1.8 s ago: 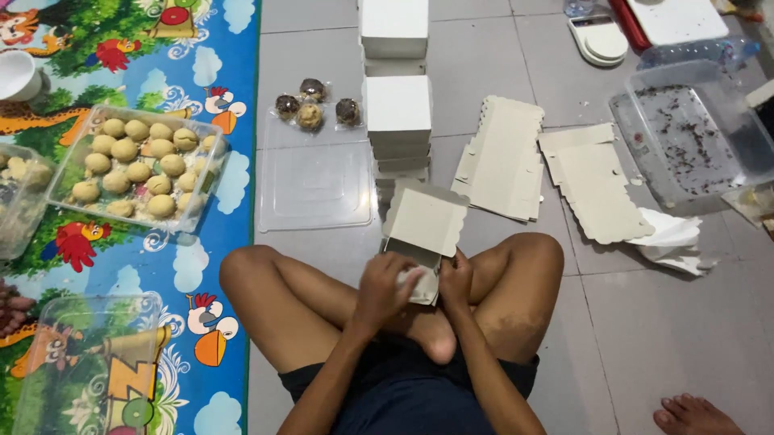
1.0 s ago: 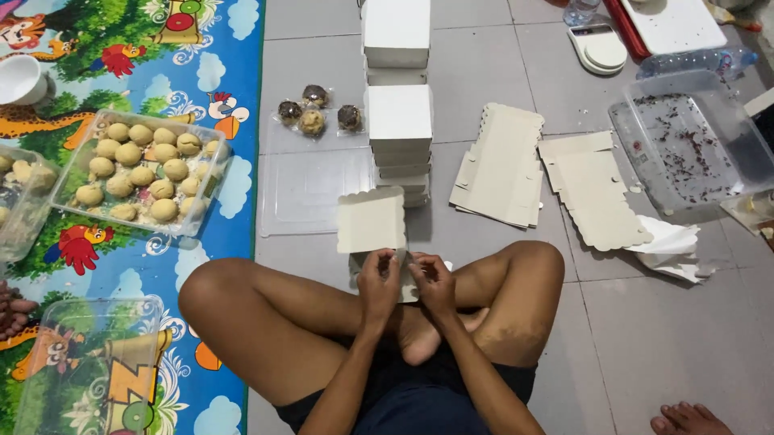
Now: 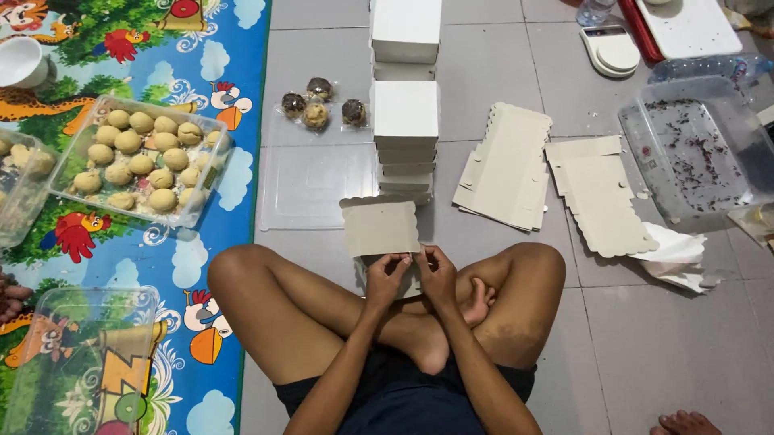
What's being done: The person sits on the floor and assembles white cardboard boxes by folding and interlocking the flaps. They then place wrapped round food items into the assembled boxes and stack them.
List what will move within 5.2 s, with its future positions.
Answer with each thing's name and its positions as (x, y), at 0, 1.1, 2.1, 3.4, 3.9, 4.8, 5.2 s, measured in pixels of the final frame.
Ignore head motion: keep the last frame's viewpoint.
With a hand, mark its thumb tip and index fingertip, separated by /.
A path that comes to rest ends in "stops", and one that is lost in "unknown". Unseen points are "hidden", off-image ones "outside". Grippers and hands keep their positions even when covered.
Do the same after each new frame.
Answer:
white cardboard box with scalloped lid: (385, 243) (379, 240) (399, 236) (399, 272) (395, 271) stops
left hand: (409, 258)/(409, 256) (394, 253)/(397, 254) (403, 256)/(406, 251) (423, 263)/(420, 266) (409, 254)/(409, 259) stops
right hand: (418, 250)/(416, 255) (406, 256)/(413, 254) (408, 258)/(425, 237) (424, 248)/(427, 259) (424, 247)/(421, 254) (415, 253)/(420, 262) (417, 253)/(421, 260)

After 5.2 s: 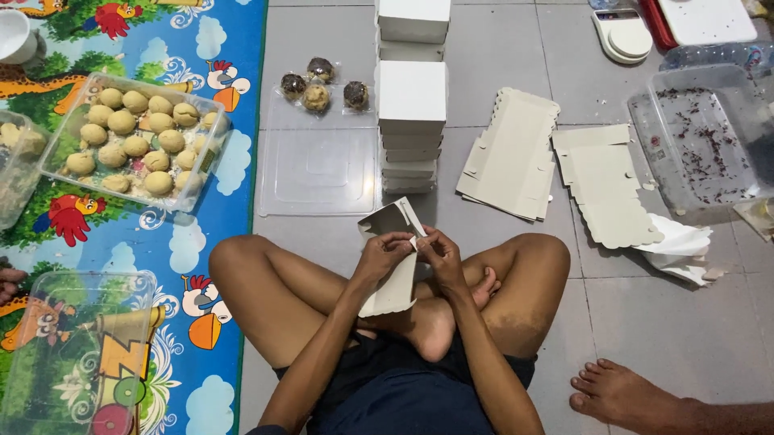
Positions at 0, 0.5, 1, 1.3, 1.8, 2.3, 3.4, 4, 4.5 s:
white cardboard box with scalloped lid: (392, 259) (391, 262) (409, 276) (415, 249) (405, 223) (406, 224) (405, 247) (398, 242) (393, 240)
left hand: (412, 245)/(409, 236) (415, 246)/(412, 238) (411, 238)/(408, 233) (388, 233)/(390, 216) (375, 233)/(375, 215) (380, 210)/(376, 211) (368, 222)/(388, 220) (408, 230)/(405, 229) (402, 228)/(403, 227)
right hand: (419, 241)/(423, 248) (415, 241)/(414, 244) (423, 238)/(421, 219) (449, 256)/(450, 240) (429, 224)/(446, 200) (431, 196)/(442, 183) (440, 217)/(427, 204) (419, 228)/(412, 220) (413, 227)/(417, 224)

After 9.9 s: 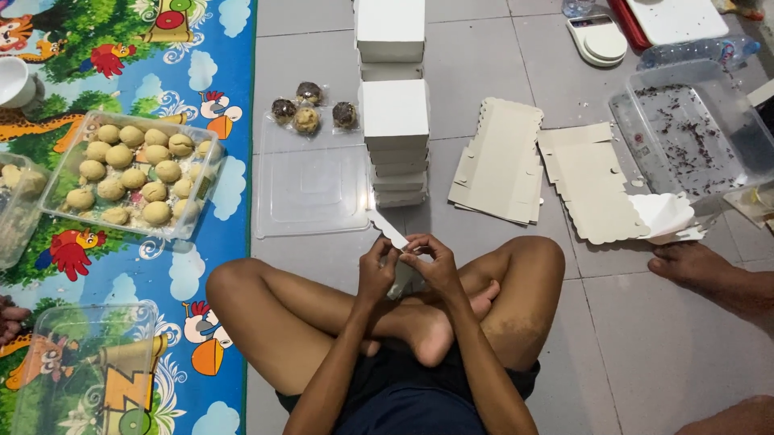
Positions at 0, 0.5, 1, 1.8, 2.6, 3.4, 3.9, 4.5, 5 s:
white cardboard box with scalloped lid: (393, 254) (386, 250) (382, 231) (356, 226) (359, 225) (355, 223) (353, 224) (362, 221) (361, 222)
left hand: (395, 250)/(400, 250) (396, 248)/(401, 245) (400, 271)/(408, 271) (402, 267)/(395, 266) (393, 257)/(389, 263) (387, 251)/(390, 257) (392, 252)/(392, 255) (396, 262)/(390, 252) (396, 257)/(392, 249)
right hand: (401, 255)/(408, 246) (402, 251)/(408, 237) (454, 253)/(427, 233) (403, 252)/(402, 249) (401, 250)/(401, 255) stops

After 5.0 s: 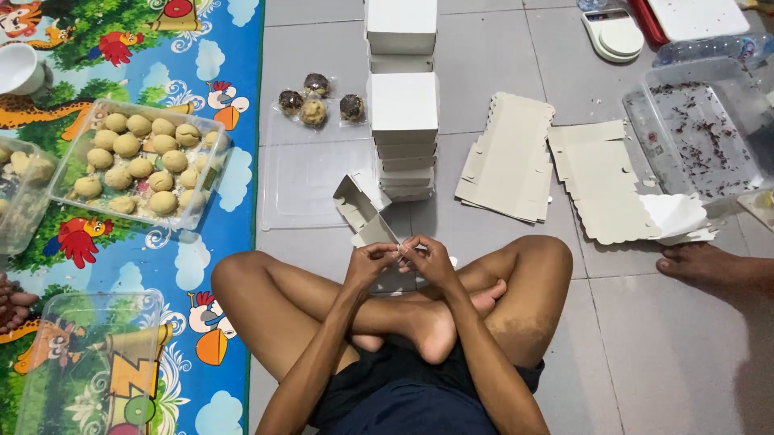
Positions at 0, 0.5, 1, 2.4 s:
white cardboard box with scalloped lid: (366, 217) (367, 218) (368, 221) (394, 247)
left hand: (401, 254)/(398, 245) (397, 251)/(398, 249) (398, 256)/(390, 249) (329, 132)/(324, 100)
right hand: (401, 249)/(405, 253) (400, 250)/(405, 254) (400, 254)/(400, 242) (418, 235)/(420, 232)

